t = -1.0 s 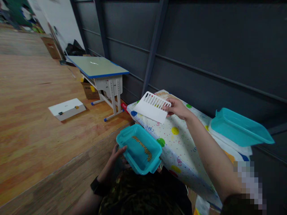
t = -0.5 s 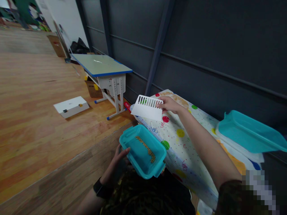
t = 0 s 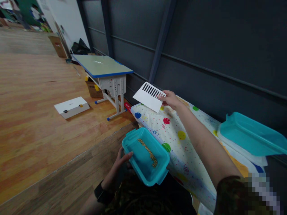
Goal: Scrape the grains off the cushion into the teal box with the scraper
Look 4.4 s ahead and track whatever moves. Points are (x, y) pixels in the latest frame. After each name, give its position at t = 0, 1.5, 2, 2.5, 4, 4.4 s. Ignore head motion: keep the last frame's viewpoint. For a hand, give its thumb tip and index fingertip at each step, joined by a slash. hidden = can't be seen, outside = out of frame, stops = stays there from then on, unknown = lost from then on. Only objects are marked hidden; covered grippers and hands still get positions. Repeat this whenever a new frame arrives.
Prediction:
white slotted scraper: (149, 97) (152, 94) (187, 100) (194, 113) (204, 190) (222, 208)
teal box with yellow grains: hidden (146, 157) (140, 153) (138, 155) (140, 158) (141, 158)
right hand: (155, 98)/(158, 96) (156, 95)/(160, 94) (194, 100)/(197, 100) (208, 109)/(208, 113) (175, 156)/(183, 153) (187, 169)/(189, 160)

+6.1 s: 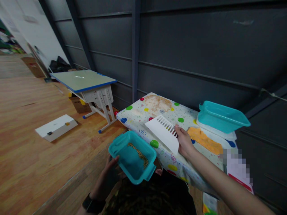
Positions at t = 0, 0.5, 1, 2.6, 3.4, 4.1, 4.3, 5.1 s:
white slotted scraper: (163, 133) (169, 136) (166, 110) (155, 124) (155, 119) (157, 125) (157, 128) (160, 127)
teal box with yellow grains: (133, 157) (139, 154) (138, 156) (133, 160) stops
left hand: (122, 155)/(120, 149) (129, 152)/(125, 146) (128, 154)/(122, 148) (122, 157)/(117, 152) (123, 157)/(116, 152) (123, 157)/(118, 151) (122, 157)/(120, 150) (124, 158)/(120, 151)
right hand: (173, 123)/(175, 131) (177, 125)/(179, 132) (171, 107)/(174, 109) (167, 131)/(159, 127) (168, 127)/(162, 124) (168, 131)/(161, 128) (168, 135)/(161, 132) (174, 137)/(165, 132)

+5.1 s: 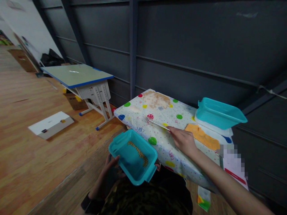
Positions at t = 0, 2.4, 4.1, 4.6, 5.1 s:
white slotted scraper: (158, 124) (151, 115) (149, 129) (142, 142) (144, 139)
right hand: (173, 133)/(164, 129) (159, 118)/(155, 117) (162, 135)/(155, 132) (157, 153)/(147, 145) (159, 151)/(152, 146)

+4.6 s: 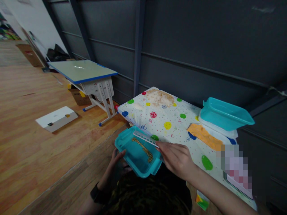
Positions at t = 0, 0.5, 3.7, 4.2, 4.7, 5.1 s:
white slotted scraper: (146, 139) (148, 136) outside (192, 150) (172, 103) (163, 101)
teal box with yellow grains: hidden (139, 151) hidden (195, 107) stops
empty teal box: (226, 115) (226, 115) (224, 136) (127, 137) (120, 143) (115, 147)
right hand: (161, 150)/(151, 142) (162, 148)/(155, 143) (254, 145)/(251, 154) (170, 115)/(168, 120) (179, 102)/(179, 101) (171, 101)/(167, 99)

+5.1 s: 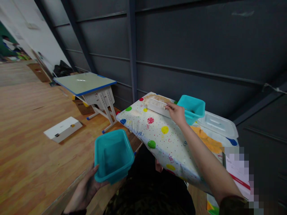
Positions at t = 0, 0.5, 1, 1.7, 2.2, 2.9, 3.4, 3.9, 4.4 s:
white slotted scraper: (158, 106) (154, 107) (152, 108) (152, 108) (148, 108) (141, 114) (136, 109) (146, 117) (136, 107)
empty teal box: (114, 155) (118, 152) (123, 150) (125, 147) stops
pile of white grains: (139, 112) (139, 112) (139, 112) (139, 112) (139, 112) (136, 118) (136, 116) (136, 121) (136, 119)
left hand: (101, 166)/(102, 156) (106, 160)/(104, 151) (114, 157)/(111, 149) (119, 153)/(115, 147) (118, 152)/(114, 145) stops
right hand: (166, 106)/(163, 104) (161, 108)/(158, 106) (159, 110)/(155, 108) (158, 110)/(154, 108) (154, 111)/(151, 109) (148, 115)/(143, 114) (142, 109)/(139, 109) (151, 115)/(149, 116) (144, 105)/(140, 105)

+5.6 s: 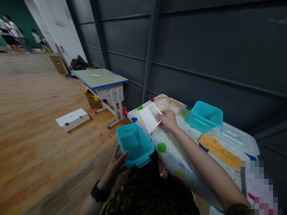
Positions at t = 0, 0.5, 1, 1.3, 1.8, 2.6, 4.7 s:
white slotted scraper: (151, 117) (153, 117) (155, 117) (164, 118) (162, 109) (158, 118) (166, 123)
empty teal box: (135, 145) (135, 145) (136, 147) (136, 147) (139, 150) (139, 150) (138, 145)
pile of white grains: hidden (148, 122) (148, 122) (148, 122) (155, 119) (154, 122) (154, 127)
left hand: (127, 149)/(122, 143) (127, 150)/(122, 143) (128, 151)/(122, 145) (128, 151)/(123, 145) (132, 152)/(124, 146) (132, 154)/(125, 146) (136, 152)/(127, 144)

